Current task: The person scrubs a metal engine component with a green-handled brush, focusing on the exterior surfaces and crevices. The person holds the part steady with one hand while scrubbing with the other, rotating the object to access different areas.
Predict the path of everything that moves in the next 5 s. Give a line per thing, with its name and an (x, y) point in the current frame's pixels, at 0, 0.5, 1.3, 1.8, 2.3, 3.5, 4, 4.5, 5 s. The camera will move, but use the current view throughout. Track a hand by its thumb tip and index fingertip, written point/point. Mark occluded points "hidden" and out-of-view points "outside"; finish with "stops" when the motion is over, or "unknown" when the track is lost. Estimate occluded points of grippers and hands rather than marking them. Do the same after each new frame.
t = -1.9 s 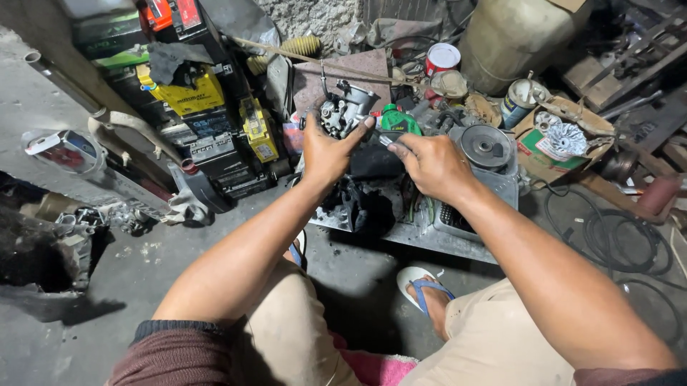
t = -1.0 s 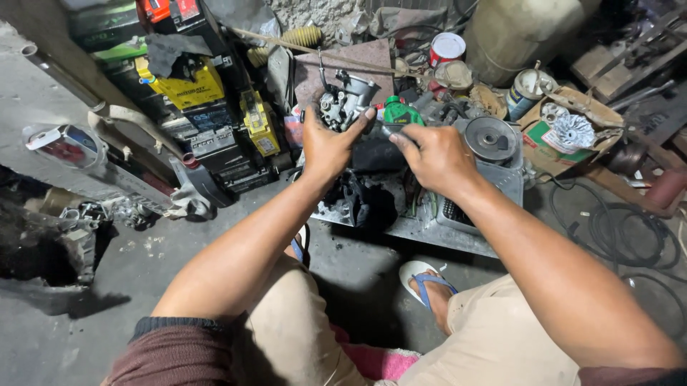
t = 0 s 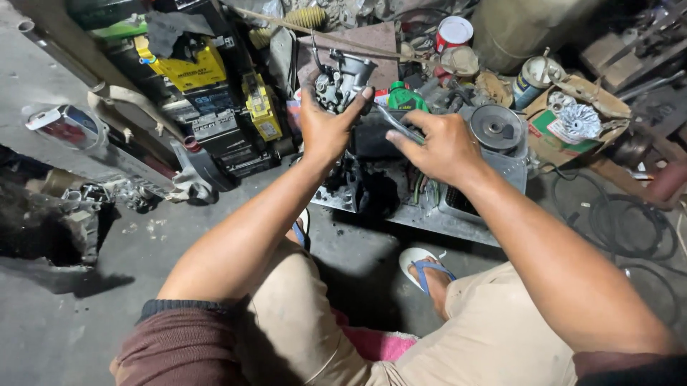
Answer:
green-handled brush: (398, 124) (390, 115) (412, 117) (427, 102) (410, 126) (422, 89) (407, 99) (412, 100) (404, 106)
left hand: (367, 95)/(319, 73) (368, 94)/(323, 70) (360, 91)/(313, 71) (334, 75)/(310, 84) (329, 79)/(305, 89) (327, 78)/(317, 83) (344, 80)/(305, 82) (353, 80)/(324, 79) (350, 85)/(323, 85)
right hand: (397, 140)/(403, 128) (404, 123)/(410, 130) (417, 122)/(425, 123) (438, 100)/(447, 132) (418, 137)/(428, 133) (433, 97)/(435, 85) (422, 101)/(426, 91) (414, 105)/(425, 97) (410, 113)/(419, 100)

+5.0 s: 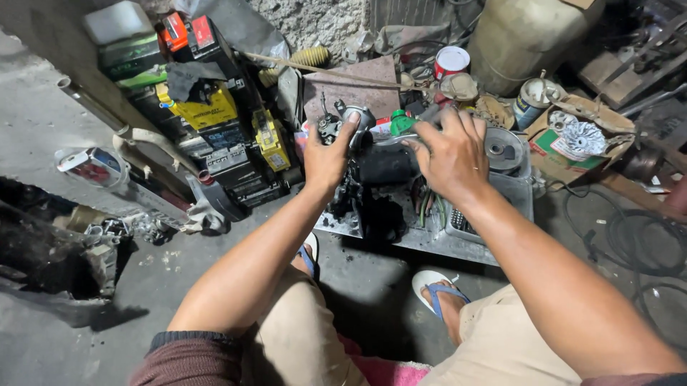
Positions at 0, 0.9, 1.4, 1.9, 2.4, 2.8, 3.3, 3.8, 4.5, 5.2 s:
silver metal carburetor: (346, 128) (344, 130) (344, 133) (344, 132) (343, 130) (342, 131) (337, 126) (336, 113) (325, 112) (328, 124)
green-handled brush: (404, 137) (403, 141) (407, 137) (403, 141) (399, 142) (401, 142) (402, 149) (396, 139) (372, 133) (382, 145)
left hand: (352, 121)/(328, 122) (357, 122)/(327, 123) (355, 123)/(328, 124) (353, 124)/(326, 126) (357, 123)/(327, 125) (351, 123)/(322, 125) (355, 120)/(324, 120) (345, 111)/(312, 105) (318, 98)/(313, 103) (326, 121)/(320, 127)
right hand: (409, 143)/(417, 132) (411, 143)/(420, 136) (414, 141)/(421, 134) (409, 145)/(419, 137) (404, 149)/(413, 137) (406, 145)/(414, 135) (408, 158)/(421, 153) (405, 148)/(415, 140) (383, 145)/(375, 131) (392, 158)/(389, 149)

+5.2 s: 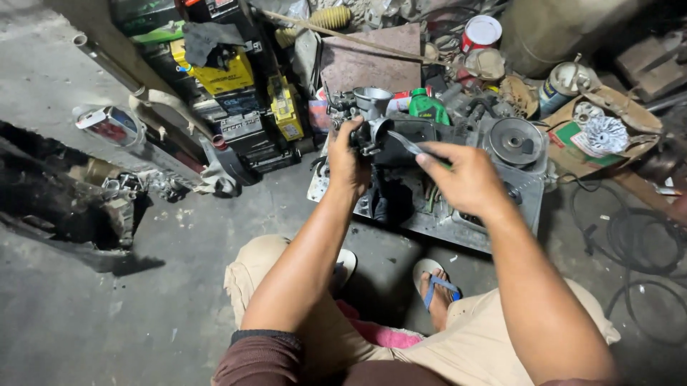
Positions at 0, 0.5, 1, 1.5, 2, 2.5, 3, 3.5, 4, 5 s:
silver metal carburetor: (361, 120) (360, 126) (368, 136) (362, 137) (371, 136) stops
green-handled brush: (416, 149) (466, 124) (452, 137) (436, 165) (444, 158) (464, 131) (443, 142) (455, 136) (439, 138) (443, 136)
left hand: (359, 118)/(352, 122) (328, 115)/(347, 112) (355, 129)/(357, 133) (351, 126)/(348, 135) (381, 143)/(365, 131) (349, 121)/(363, 123) (350, 118)/(367, 123) (357, 117)/(364, 123) (361, 117)/(370, 123) (358, 113)/(368, 118)
right hand: (426, 164)/(423, 153) (479, 147)/(476, 135) (476, 156)/(473, 144) (463, 183)/(457, 174) (458, 168)/(461, 172) (478, 141)/(476, 143) (460, 155)/(456, 149) (471, 155)/(470, 145) (452, 154)/(452, 142) (455, 152)/(451, 141)

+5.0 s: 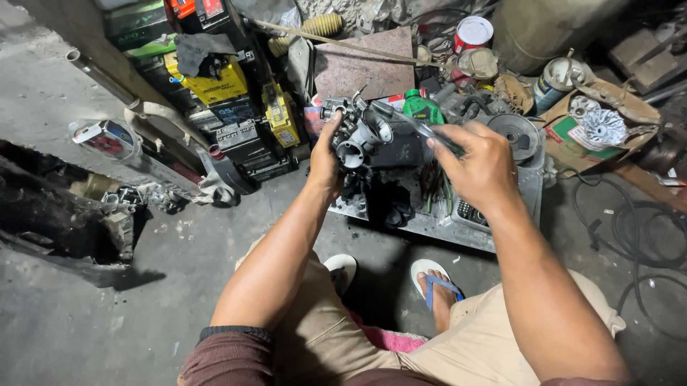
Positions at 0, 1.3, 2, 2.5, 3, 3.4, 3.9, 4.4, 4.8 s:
silver metal carburetor: (357, 133) (354, 132) (352, 132) (356, 135) (353, 130) (346, 129) (349, 132) (344, 132) (341, 127)
green-handled brush: (425, 130) (419, 136) (416, 140) (421, 133) (425, 144) (420, 134) (419, 131) (420, 137) (419, 140)
left hand: (341, 110)/(353, 117) (336, 113)/(345, 124) (332, 109)/(345, 117) (347, 114)/(356, 124) (339, 117)/(349, 123) (325, 114)/(337, 118) (330, 115)/(340, 118) (322, 111)/(334, 116) (320, 107)/(332, 112)
right hand: (437, 146)/(433, 134) (432, 150)/(431, 140) (429, 155)/(429, 144) (433, 148)/(430, 137) (439, 157)/(436, 146) (431, 149)/(431, 139) (431, 146)/(430, 137) (437, 154)/(436, 144) (439, 161)/(438, 149)

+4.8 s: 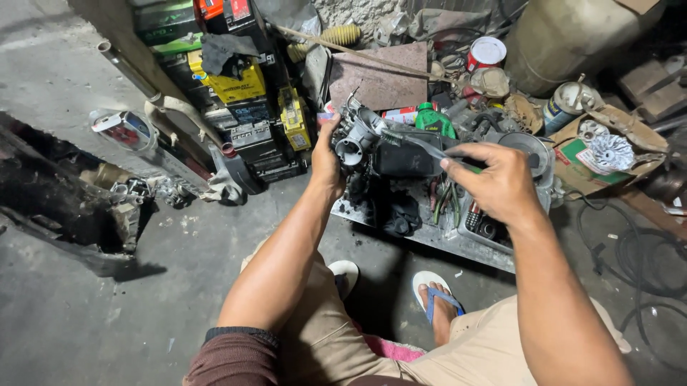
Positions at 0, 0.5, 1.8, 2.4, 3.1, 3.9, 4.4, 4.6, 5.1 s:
silver metal carburetor: (355, 133) (366, 138) (366, 135) (363, 132) (358, 137) (363, 137) (363, 139) (368, 141) (369, 141)
left hand: (337, 113)/(348, 118) (351, 116)/(361, 123) (350, 118)/(362, 125) (346, 113)/(360, 120) (336, 113)/(349, 118) (345, 116)/(359, 122) (349, 122)/(359, 125) (351, 123)/(363, 129) (349, 122)/(365, 127)
right hand: (452, 173)/(451, 161) (441, 158)/(440, 147) (440, 159)/(438, 147) (446, 157)/(446, 147) (437, 168)/(434, 156) (441, 165)/(438, 155) (438, 164)/(436, 155) (436, 159)/(432, 149) (448, 156)/(447, 146)

